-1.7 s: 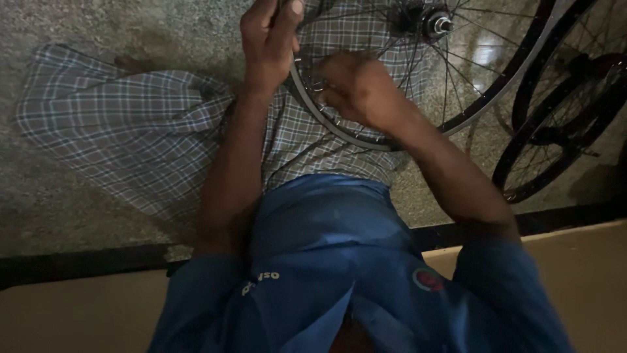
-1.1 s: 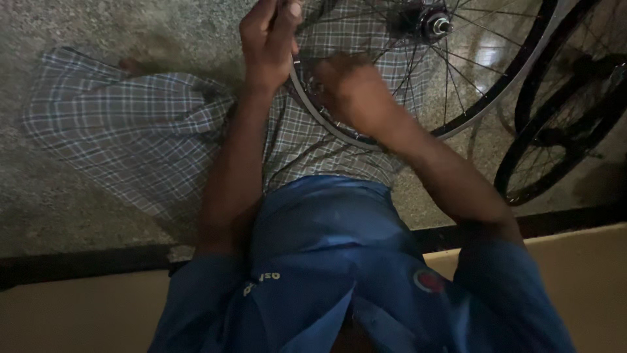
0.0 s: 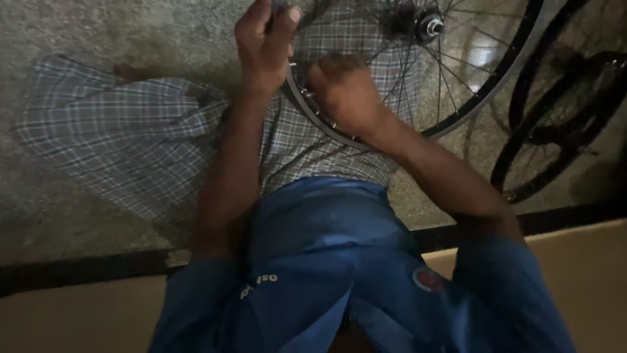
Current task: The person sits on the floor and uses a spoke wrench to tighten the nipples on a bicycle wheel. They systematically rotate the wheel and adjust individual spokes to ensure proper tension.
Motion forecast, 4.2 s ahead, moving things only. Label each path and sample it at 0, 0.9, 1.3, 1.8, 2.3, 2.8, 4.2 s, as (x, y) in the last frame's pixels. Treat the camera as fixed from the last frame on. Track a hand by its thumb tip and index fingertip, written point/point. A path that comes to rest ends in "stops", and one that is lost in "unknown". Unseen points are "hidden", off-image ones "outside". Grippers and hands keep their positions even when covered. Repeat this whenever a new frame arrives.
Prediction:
left hand: (292, 13)/(294, 5) (297, 15)/outside (298, 7)/(293, 23) (290, 13)/(294, 5) (291, 12)/(300, 10) (292, 15)/(299, 6) (300, 11)/outside
right hand: (310, 88)/(311, 78) (311, 85)/(311, 76) (323, 92)/(304, 64) (316, 105)/(319, 92) (312, 94)/(299, 75) (314, 86)/(302, 70) (324, 92)/(316, 77)

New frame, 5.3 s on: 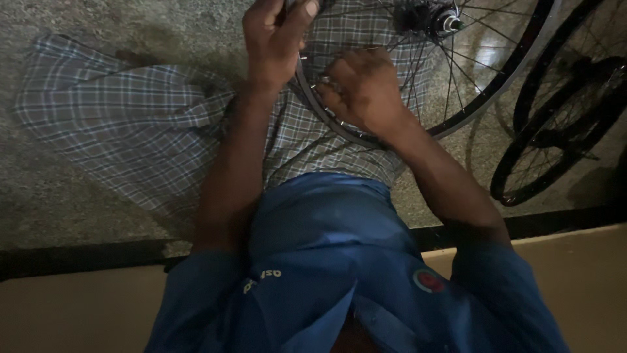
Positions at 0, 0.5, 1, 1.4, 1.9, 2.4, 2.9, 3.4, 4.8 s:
left hand: (311, 5)/(310, 9) (319, 4)/(312, 19) (317, 6)/(318, 9) (318, 8)/(318, 8) (311, 11)/outside (316, 4)/outside (320, 9)/outside (321, 8)/outside (325, 12)/(320, 5)
right hand: (323, 88)/(337, 81) (327, 86)/(336, 78) (340, 86)/(342, 81) (332, 88)/(322, 73) (331, 105)/(325, 89) (329, 87)/(332, 79) (331, 99)/(318, 87) (335, 93)/(320, 67) (339, 98)/(338, 91)

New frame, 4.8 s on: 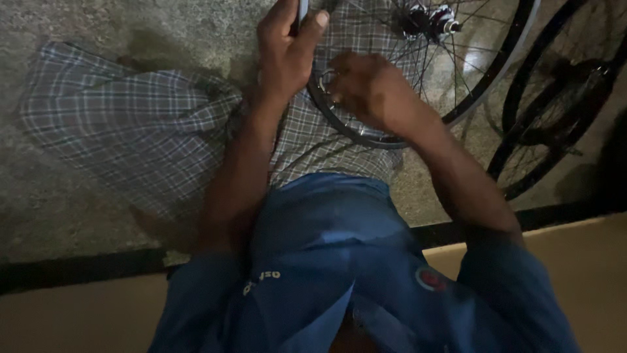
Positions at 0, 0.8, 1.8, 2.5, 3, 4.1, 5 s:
black spoked bicycle wheel with silver rim edge: (427, 22) (429, 20) (424, 27) (428, 25) (434, 27) (440, 37) (432, 31)
round metal spoke wrench: (328, 82) (333, 82) (323, 87) (314, 87) (333, 80) (330, 87) hidden
left hand: (321, 17)/(316, 11) (328, 15)/(315, 13) (317, 19)/(311, 15) (321, 16)/(307, 22) (331, 12)/(321, 12) (338, 13)/(317, 22) (330, 12)/(321, 3)
right hand: (336, 100)/(335, 93) (336, 105)/(333, 92) (321, 80)/(329, 71) (320, 96)/(322, 90) (332, 99)/(330, 76) (336, 106)/(331, 80) (326, 90)/(332, 86)

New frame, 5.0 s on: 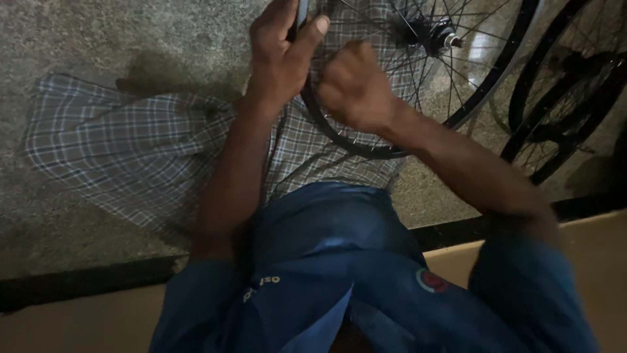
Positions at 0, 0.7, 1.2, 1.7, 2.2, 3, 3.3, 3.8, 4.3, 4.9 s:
round metal spoke wrench: hidden hidden (324, 90) (323, 92) (313, 72) (314, 88) (312, 88) (314, 86) (313, 86) (313, 92)
left hand: (324, 19)/(315, 10) (321, 16)/(313, 9) (321, 20)/outside (319, 18)/(315, 1) (302, 23)/outside (306, 18)/(303, 21) (306, 19)/(304, 15) (309, 19)/(306, 21) (307, 22)/(306, 15) (312, 21)/(305, 29)
right hand: (323, 96)/(329, 92) (323, 92)/(320, 83) (329, 117)/(325, 91) (329, 93)/(337, 85) (322, 71)/(315, 66) (320, 100)/(315, 83) (318, 97)/(315, 81) (325, 107)/(331, 96) (320, 103)/(318, 89) (322, 103)/(315, 80)

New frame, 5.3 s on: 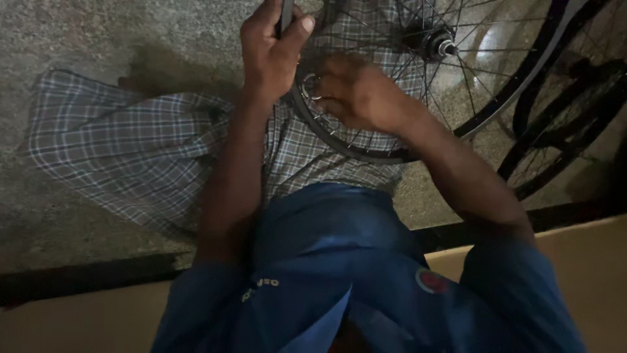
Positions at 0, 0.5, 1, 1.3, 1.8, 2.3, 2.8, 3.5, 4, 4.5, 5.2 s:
black spoked bicycle wheel with silver rim edge: (430, 42) (430, 39) (433, 36) (432, 36) (431, 31) (432, 33) (427, 34) (432, 31) (423, 29) stops
round metal spoke wrench: (312, 86) (313, 85) (316, 85) (312, 83) (317, 89) (312, 89) (304, 85) (312, 89) (332, 78) (321, 85) (322, 86)
left hand: (307, 22)/(308, 13) (307, 15)/(301, 25) (310, 15)/(298, 27) (304, 14)/(302, 18) (306, 11)/(298, 23) (306, 13)/(299, 26) (298, 22)/outside (308, 16)/(307, 8) (308, 7)/(309, 10) (314, 8)/(312, 17) (319, 9)/(307, 26)
right hand: (321, 105)/(323, 94) (324, 105)/(328, 96) (333, 97)/(320, 80) (329, 99)/(330, 91) (326, 99)/(309, 77) (317, 87)/(314, 82) (315, 79)/(307, 68) (320, 95)/(326, 97) (340, 87)/(337, 79) (334, 82)/(319, 77) (335, 115)/(339, 99)

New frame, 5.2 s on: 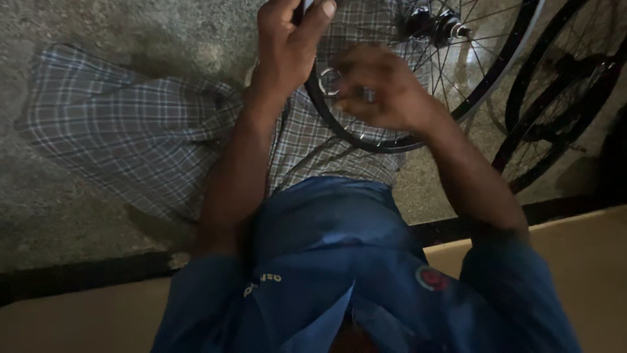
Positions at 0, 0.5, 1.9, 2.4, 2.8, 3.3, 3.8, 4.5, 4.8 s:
left hand: (329, 5)/(315, 23) (328, 8)/(315, 20) (323, 11)/(318, 10) (326, 9)/(313, 22) (324, 11)/(317, 15) (319, 15)/outside (313, 8)/(314, 2) (317, 3)/(309, 9) (316, 7)/(313, 11)
right hand: (343, 110)/(347, 94) (343, 101)/(345, 83) (330, 86)/(325, 67) (330, 103)/(325, 74) (336, 102)/(337, 103) (342, 89)/(338, 79) (341, 84)/(342, 75) (319, 83)/(321, 68) (323, 92)/(334, 81)

